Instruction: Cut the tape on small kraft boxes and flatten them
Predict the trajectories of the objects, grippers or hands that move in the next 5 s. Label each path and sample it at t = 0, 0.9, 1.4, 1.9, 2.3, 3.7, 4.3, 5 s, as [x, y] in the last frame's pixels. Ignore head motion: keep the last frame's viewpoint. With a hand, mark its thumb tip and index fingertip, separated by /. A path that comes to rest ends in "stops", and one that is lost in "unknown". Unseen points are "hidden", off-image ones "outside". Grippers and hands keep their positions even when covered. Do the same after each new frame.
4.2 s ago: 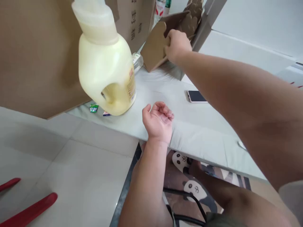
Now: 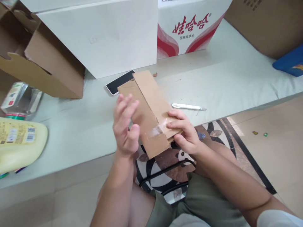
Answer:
small kraft box: [149, 113] [150, 113] [150, 113] [151, 111] [151, 110] [152, 109] [136, 111] [148, 103]
white utility knife: [188, 107] [188, 106] [186, 108] [198, 177] [197, 176] [216, 116] [180, 107] [180, 106]
left hand: [137, 121]/[138, 104] [136, 121]/[148, 108] [136, 121]/[148, 108] [141, 122]/[152, 107] [142, 122]/[152, 106] [141, 124]/[148, 106] [122, 127]/[127, 112] [114, 115]/[115, 108]
right hand: [174, 137]/[165, 127] [178, 118]/[174, 108] [183, 111]/[178, 107] [190, 212]/[193, 214] [182, 196]/[186, 206] [206, 116]/[203, 103] [177, 111]/[170, 107] [172, 122]/[172, 109]

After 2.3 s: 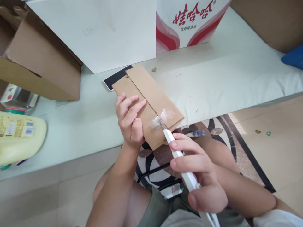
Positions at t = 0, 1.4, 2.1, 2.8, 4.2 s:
small kraft box: [148, 106] [149, 105] [133, 107] [145, 99] [122, 104]
white utility knife: [188, 173] [214, 113] [179, 103] stops
left hand: [135, 118]/[147, 102] [134, 120]/[143, 102] [116, 123]/[121, 107] [107, 110]/[110, 103] [90, 107]/[95, 113]
right hand: [173, 193]/[175, 204] [203, 112]/[200, 98] [175, 108]/[169, 103] [169, 118]/[170, 105] [178, 105]/[180, 101]

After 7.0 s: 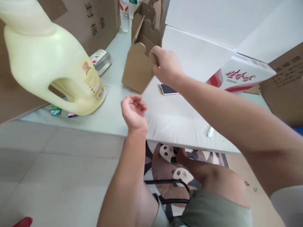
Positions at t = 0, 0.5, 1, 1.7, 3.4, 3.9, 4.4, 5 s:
small kraft box: [140, 63] [196, 122] [191, 118] [189, 122] [201, 105] [206, 116] [192, 117] [192, 118]
left hand: [125, 96]/[136, 100] [169, 99]/[176, 100] [193, 97]/[182, 106] [187, 103]/[194, 101] [186, 112]/[185, 115] [192, 114]/[188, 107] [201, 116]/[210, 108] [198, 116]/[202, 108]
right hand: [160, 67]/[151, 62] [242, 139]/[234, 136] [226, 130]/[247, 120] [233, 137]/[224, 134] [230, 141]/[235, 124] [227, 145]/[230, 131] [216, 147]/[212, 135] [217, 147]/[219, 128]

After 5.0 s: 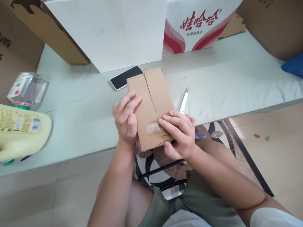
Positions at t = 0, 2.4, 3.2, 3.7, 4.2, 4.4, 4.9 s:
small kraft box: [151, 108] [156, 103] stops
white utility knife: [184, 101] [202, 151] [208, 144] [212, 140] [210, 136] [218, 127] [223, 138]
left hand: [131, 114]/[142, 98] [148, 117]/[159, 101] stops
right hand: [163, 142]/[156, 121] [199, 153]/[194, 160] unknown

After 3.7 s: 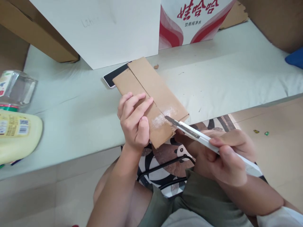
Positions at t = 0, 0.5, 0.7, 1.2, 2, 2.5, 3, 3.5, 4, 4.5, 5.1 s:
small kraft box: [151, 102] [151, 101] [150, 101] [150, 101] [150, 100] [142, 100] [135, 95] [142, 95] [149, 99] [134, 113] [131, 95]
white utility knife: [213, 145] [211, 139] [221, 129] [227, 144] [256, 152] [184, 107] [193, 97] stops
left hand: [142, 117]/[154, 100] [141, 117]/[154, 100] [142, 116]/[153, 100] [143, 117]/[154, 100] [142, 117]/[147, 101] [131, 116]/[134, 105] [104, 108]/[102, 104] [109, 107]/[108, 99] [111, 110]/[109, 105] unknown
right hand: [219, 145]/[210, 151] [210, 135]/[208, 142] [203, 135]/[204, 126] [206, 146]/[195, 130] [242, 156]/[238, 134] [183, 109]/[177, 108] [172, 115]/[165, 104] [169, 115]/[174, 101] [194, 101]/[187, 102] [188, 104]/[187, 108] [183, 103]/[184, 107]

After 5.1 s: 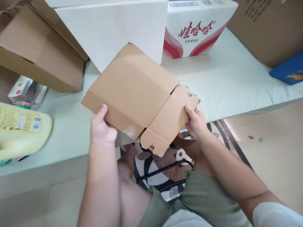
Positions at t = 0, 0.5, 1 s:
small kraft box: [140, 98] [220, 76] hidden
left hand: [101, 101]/[105, 103] [102, 104]/[110, 105] [107, 100]/[114, 104]
right hand: [184, 106]/[185, 110] [236, 105]/[236, 110] unknown

